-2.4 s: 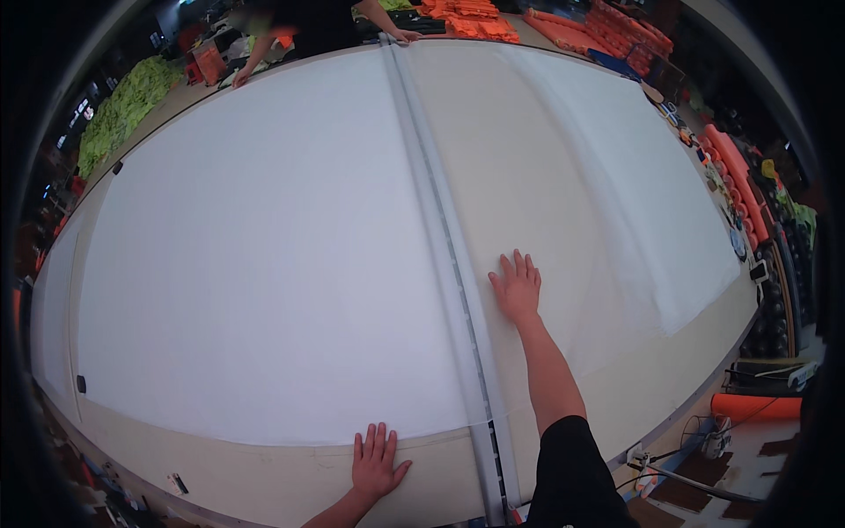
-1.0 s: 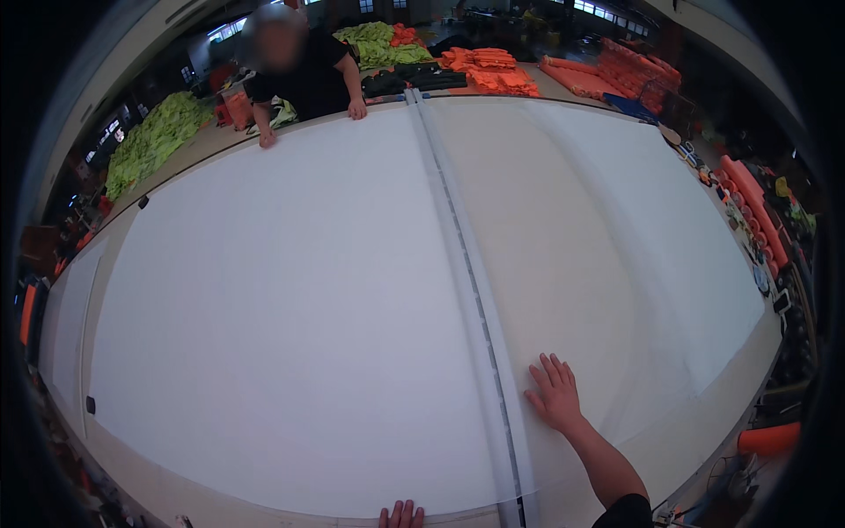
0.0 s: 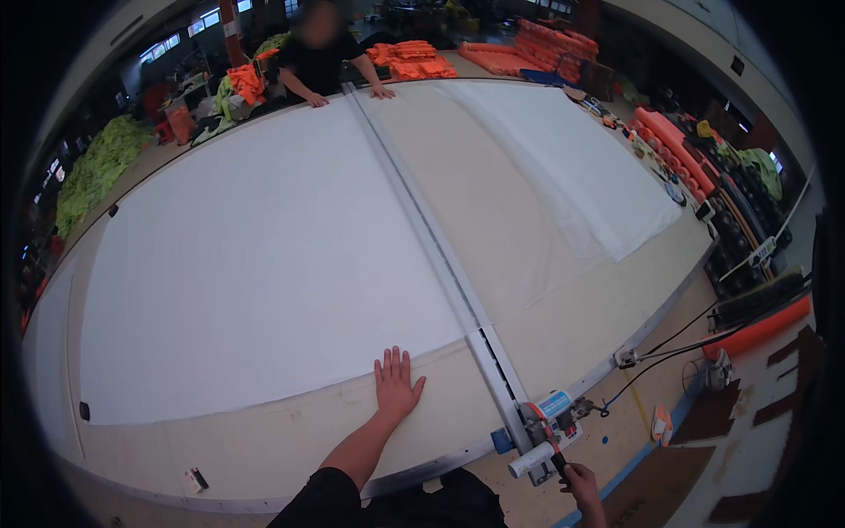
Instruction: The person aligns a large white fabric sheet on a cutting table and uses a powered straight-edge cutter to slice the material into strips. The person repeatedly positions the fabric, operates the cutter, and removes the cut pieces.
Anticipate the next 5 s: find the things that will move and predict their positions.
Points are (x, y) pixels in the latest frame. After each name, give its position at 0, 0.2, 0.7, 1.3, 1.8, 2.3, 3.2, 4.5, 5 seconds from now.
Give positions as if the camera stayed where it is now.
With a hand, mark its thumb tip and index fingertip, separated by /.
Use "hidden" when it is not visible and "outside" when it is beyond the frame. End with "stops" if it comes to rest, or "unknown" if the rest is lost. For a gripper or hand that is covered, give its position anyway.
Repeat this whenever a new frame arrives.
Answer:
powered fabric cutter with black handle: (549, 428) (551, 428) (556, 428) (539, 393) (389, 142) (371, 86) (371, 86) (567, 443) (560, 444)
large white fabric sheet: (357, 238) (357, 238) (357, 238) (357, 238) (357, 238) (357, 238) (357, 238) (535, 191) (537, 181)
left hand: (423, 378)/(404, 353) (423, 378)/(404, 352) (457, 355)/(442, 330) (465, 362)/(451, 338) unknown
right hand: (568, 466)/(563, 469) (564, 464)/(555, 469) (562, 462)/(551, 470) (559, 450)/(557, 473) (442, 299)/(435, 280) (600, 292)/(603, 282) (556, 372)/(557, 375) (562, 495)/(572, 501) (558, 492)/(568, 499)

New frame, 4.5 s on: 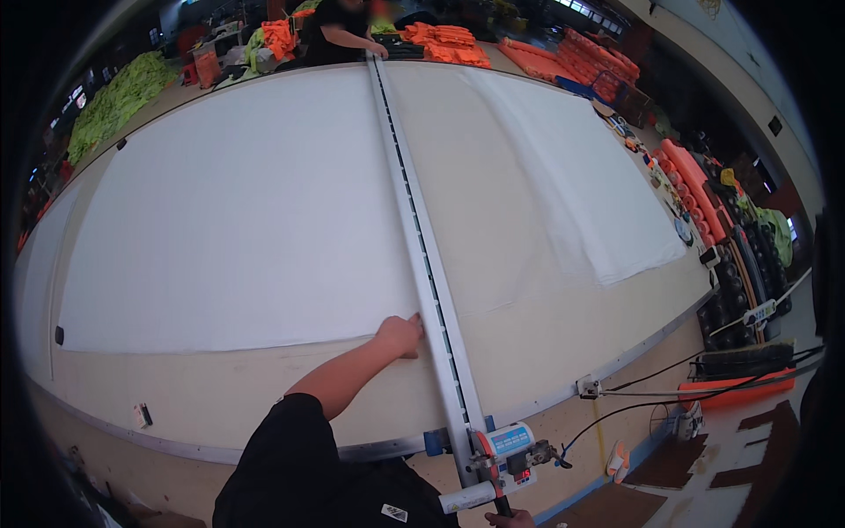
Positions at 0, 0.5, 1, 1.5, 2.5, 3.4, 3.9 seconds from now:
powered fabric cutter with black handle: (502, 462) (495, 461) (491, 453) (428, 508) hidden hidden hidden
large white fabric sheet: (515, 185) (521, 176) (510, 166) (250, 229) (81, 274) (30, 287) (31, 284)
round dark metal weight: (59, 335) (59, 335) (59, 335) (59, 335) (59, 335) (65, 342) (69, 376)
long metal guide rail: (424, 251) (415, 245) (417, 250) (306, 165) stops
left hand: (410, 354)/(416, 331) (478, 278)/(480, 275) (354, 188)/(349, 181) (163, 335)/(161, 323) (58, 353)/(69, 351) (45, 329)/(48, 328) (44, 323)/(47, 323)
right hand: (486, 514)/(495, 522) (484, 510)/(493, 519) (485, 495)/(490, 504) (291, 445)/(302, 437) (55, 318)/(53, 326) (68, 353)/(65, 336) (69, 382)/(66, 366)

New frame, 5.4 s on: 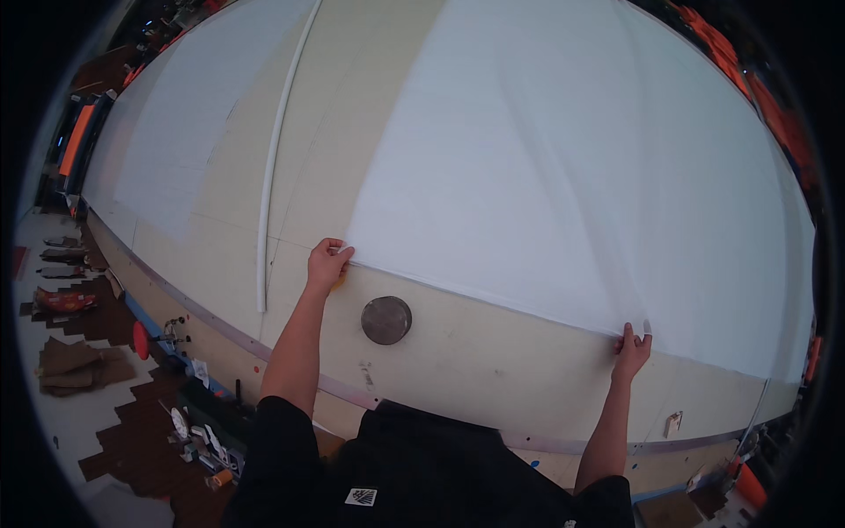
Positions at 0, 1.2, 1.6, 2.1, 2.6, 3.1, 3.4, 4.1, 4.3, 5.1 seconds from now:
large white fabric sheet: (568, 172) (567, 173) (568, 168) (603, 178) (646, 167) (646, 167) (646, 167) (735, 266) (730, 248) (717, 253)
round dark metal weight: (387, 319) (391, 315) (390, 296) (375, 230) stops
left hand: (352, 249)/(344, 247) (403, 321)/(392, 284) (396, 323)/(392, 275) (383, 253)/(374, 207) (557, 363)/(576, 342) (683, 397)/(689, 383) (690, 414)/(700, 393) (730, 368)/(733, 355) (732, 365)/(733, 352) (735, 376)/(739, 366)
right hand: (629, 324)/(643, 319) (620, 325)/(635, 322) (620, 325)/(636, 322) (615, 326)/(631, 322) (606, 378)/(610, 366) (659, 480)/(657, 473) (714, 449)/(712, 444) (765, 377)/(761, 377) (768, 368)/(765, 369) (768, 375)/(768, 371)

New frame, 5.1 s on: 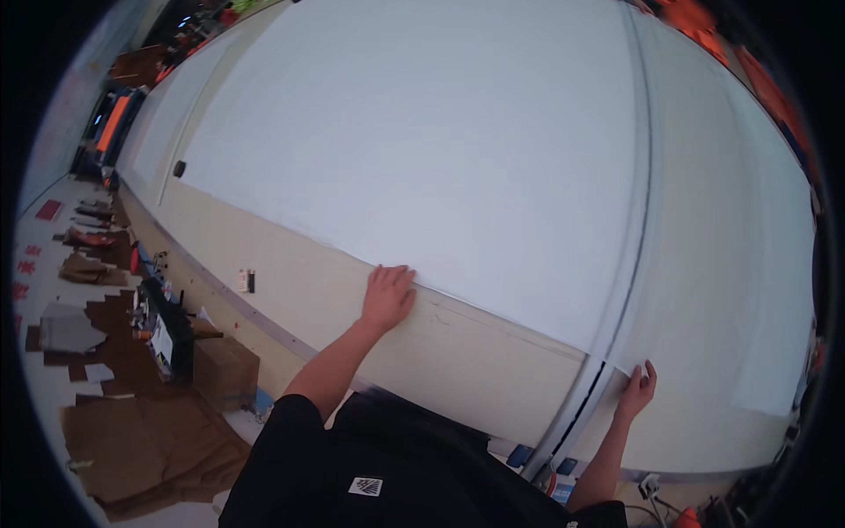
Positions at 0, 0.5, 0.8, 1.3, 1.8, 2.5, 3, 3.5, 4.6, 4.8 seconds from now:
powered fabric cutter with black handle: (560, 491) (560, 491) (560, 491) (560, 491) (560, 491) (560, 491) (560, 491) (560, 491) (549, 508) (586, 460)
large white fabric sheet: (475, 152) (512, 179) (519, 182) (571, 149) (575, 148) (594, 175) (575, 171) stops
left hand: (410, 292)/(411, 273) (453, 302)/(456, 294) (456, 305)/(459, 299) (519, 324)/(529, 312) (527, 353)/(540, 337) (529, 368)/(551, 340) (530, 363)/(549, 337) (543, 360)/(550, 337) (558, 363)/(565, 337) (558, 365)/(565, 339)
right hand: (638, 367)/(644, 361) (634, 373)/(645, 366) (629, 371)/(640, 365) (672, 272)/(684, 262) (683, 229)/(698, 226) (668, 351)/(685, 344) (646, 407)/(660, 401) outside (508, 525)/(495, 527) (553, 483)/(534, 493)

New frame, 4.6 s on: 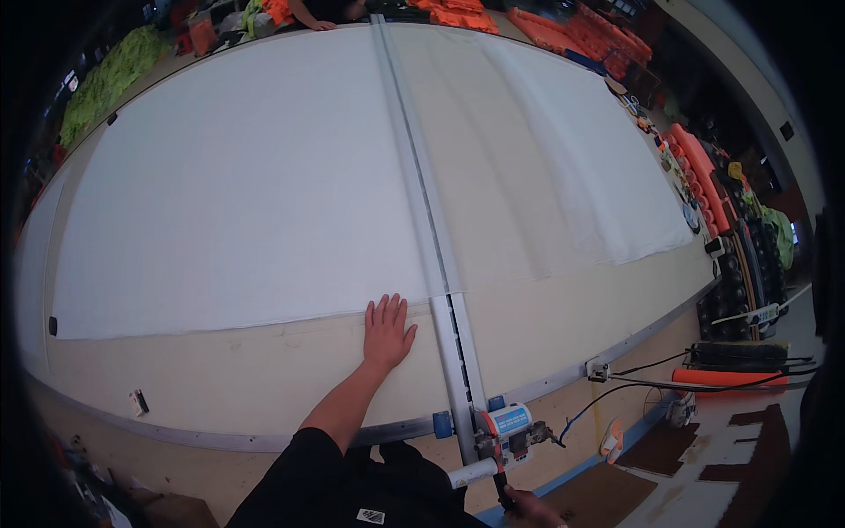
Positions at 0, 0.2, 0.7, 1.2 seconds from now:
powered fabric cutter with black handle: (506, 440) (488, 373) (388, 53) (376, 12)
right hand: (504, 489)/(498, 500) (498, 424)/(492, 444) (394, 291)/(393, 271) (438, 325)/(444, 314)

